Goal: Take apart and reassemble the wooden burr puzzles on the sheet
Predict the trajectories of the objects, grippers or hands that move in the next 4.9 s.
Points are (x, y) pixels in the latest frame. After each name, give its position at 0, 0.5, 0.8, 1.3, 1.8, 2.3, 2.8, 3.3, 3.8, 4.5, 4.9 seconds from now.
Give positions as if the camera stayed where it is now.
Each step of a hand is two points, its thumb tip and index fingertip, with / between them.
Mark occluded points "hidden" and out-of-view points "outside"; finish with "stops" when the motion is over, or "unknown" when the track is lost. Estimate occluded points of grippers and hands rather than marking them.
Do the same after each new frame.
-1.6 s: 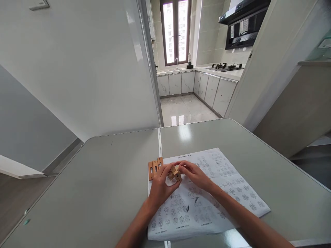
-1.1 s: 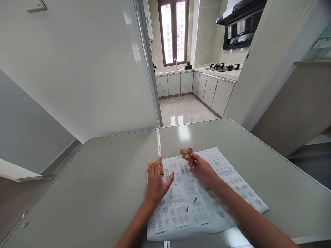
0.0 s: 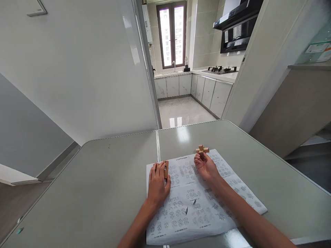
brown notched wooden piece: (166, 170) (168, 171) (168, 171) (168, 171) (168, 171) (170, 172) (179, 173) (178, 177) (178, 176) (179, 174) (180, 174)
left hand: (167, 176)/(168, 163) (169, 177)/(171, 165) (169, 178)/(170, 165) (168, 178)/(171, 165) (169, 177)/(170, 164) (171, 179)/(172, 165) (176, 182)/(175, 165) (162, 172)/(164, 166) (160, 172)/(164, 168) (171, 177)/(168, 177) (172, 178)/(170, 177)
right hand: (201, 151)/(202, 153) (200, 151)/(202, 153) (200, 150)/(201, 152) (199, 149)/(200, 152) (188, 156)/(189, 159) (178, 166)/(181, 169) (178, 173)/(177, 166) (175, 190)/(174, 165) (176, 188)/(174, 166) (176, 182)/(177, 163) (177, 181)/(175, 163)

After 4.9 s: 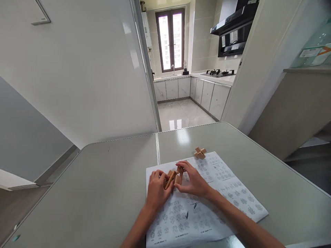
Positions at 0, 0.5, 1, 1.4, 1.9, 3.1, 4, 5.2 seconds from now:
brown slotted wooden piece: (169, 176) (168, 177) (165, 172) (164, 171) (164, 169) stops
brown slotted wooden piece: (171, 180) (172, 177) (166, 185) stops
brown notched wooden piece: (179, 178) (182, 171) (176, 169) (173, 170) (172, 173) stops
left hand: (172, 181)/(170, 181) (172, 179)/(170, 181) (168, 173)/(166, 177) (167, 172)/(166, 172) (165, 172)/(169, 166) (164, 170)/(164, 162) (160, 168)/(165, 162) (161, 168)/(166, 164)
right hand: (177, 185)/(175, 167) (181, 167)/(185, 170) (180, 167)/(183, 173) (178, 171)/(180, 174) (177, 175)/(177, 177) (175, 177)/(174, 175) (175, 180)/(175, 182) (174, 180)/(172, 182)

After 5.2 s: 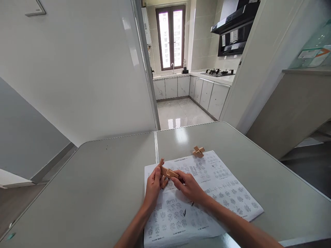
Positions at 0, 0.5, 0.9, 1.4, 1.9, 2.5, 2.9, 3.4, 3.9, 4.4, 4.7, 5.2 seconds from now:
brown slotted wooden piece: (161, 166) (162, 166) (162, 166) (162, 166) (162, 166) (162, 166) (168, 169) (164, 167) stops
left hand: (160, 167)/(165, 162) (161, 168)/(166, 164) (162, 167)/(166, 164) (161, 168)/(166, 163) (162, 168)/(167, 164) (161, 168)/(167, 166) (169, 171)/(172, 168) (164, 169)/(168, 165) (166, 169)/(170, 166) stops

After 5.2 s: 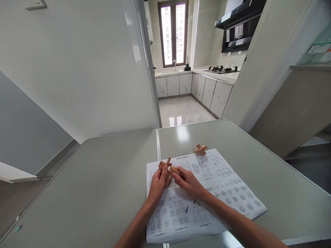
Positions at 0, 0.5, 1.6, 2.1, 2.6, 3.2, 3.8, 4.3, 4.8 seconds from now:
brown slotted wooden piece: (168, 163) (162, 164) (155, 163) (168, 169) hidden hidden hidden hidden (166, 172)
brown slotted wooden piece: (169, 180) (169, 180) (176, 169) (178, 160) (177, 171) (178, 175) (180, 178) (175, 183) (176, 174)
brown notched wooden piece: (168, 167) (167, 167) (162, 166) (169, 178) (170, 178) (169, 180) (172, 180) (173, 182) (171, 177)
left hand: (167, 166)/(172, 165) (158, 161)/(166, 160) (153, 160)/(160, 159) (165, 164)/(170, 173) (171, 174)/(165, 185) (170, 174)/(167, 186) (172, 176)/(166, 187) (174, 174)/(167, 189) (165, 164)/(181, 181)
right hand: (173, 174)/(172, 177) (171, 177)/(171, 170) (173, 175)/(175, 163) (182, 162)/(179, 155) (184, 183)/(174, 161) (185, 191)/(172, 162) (188, 192)/(172, 167) (184, 197)/(169, 168) (181, 188)/(174, 162)

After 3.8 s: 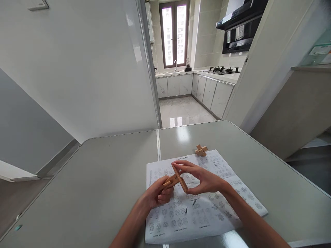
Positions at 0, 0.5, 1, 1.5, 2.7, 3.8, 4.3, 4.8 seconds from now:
brown slotted wooden piece: hidden hidden (167, 173) (167, 172) (169, 174) (171, 170) (179, 158) (186, 159)
brown slotted wooden piece: (180, 178) (175, 183) (177, 174) (176, 174) (178, 175) (175, 173) (182, 161) (187, 155)
brown notched wooden piece: (172, 181) (173, 183) (172, 178) (172, 177) (173, 179) (176, 174) (185, 161) (190, 157)
left hand: (172, 176)/(166, 188) (174, 175)/(167, 190) (165, 165)/(181, 181) (163, 165)/(180, 182) (166, 168)/(181, 185) (166, 167)/(183, 179) (166, 166)/(177, 170) (168, 167)/(177, 172)
right hand: (188, 193)/(173, 167) (184, 198)/(169, 168) (181, 189)/(174, 162) (180, 187)/(174, 164) (181, 194)/(172, 167) (178, 186)/(176, 163) (181, 170)/(185, 153) (186, 162)/(190, 149)

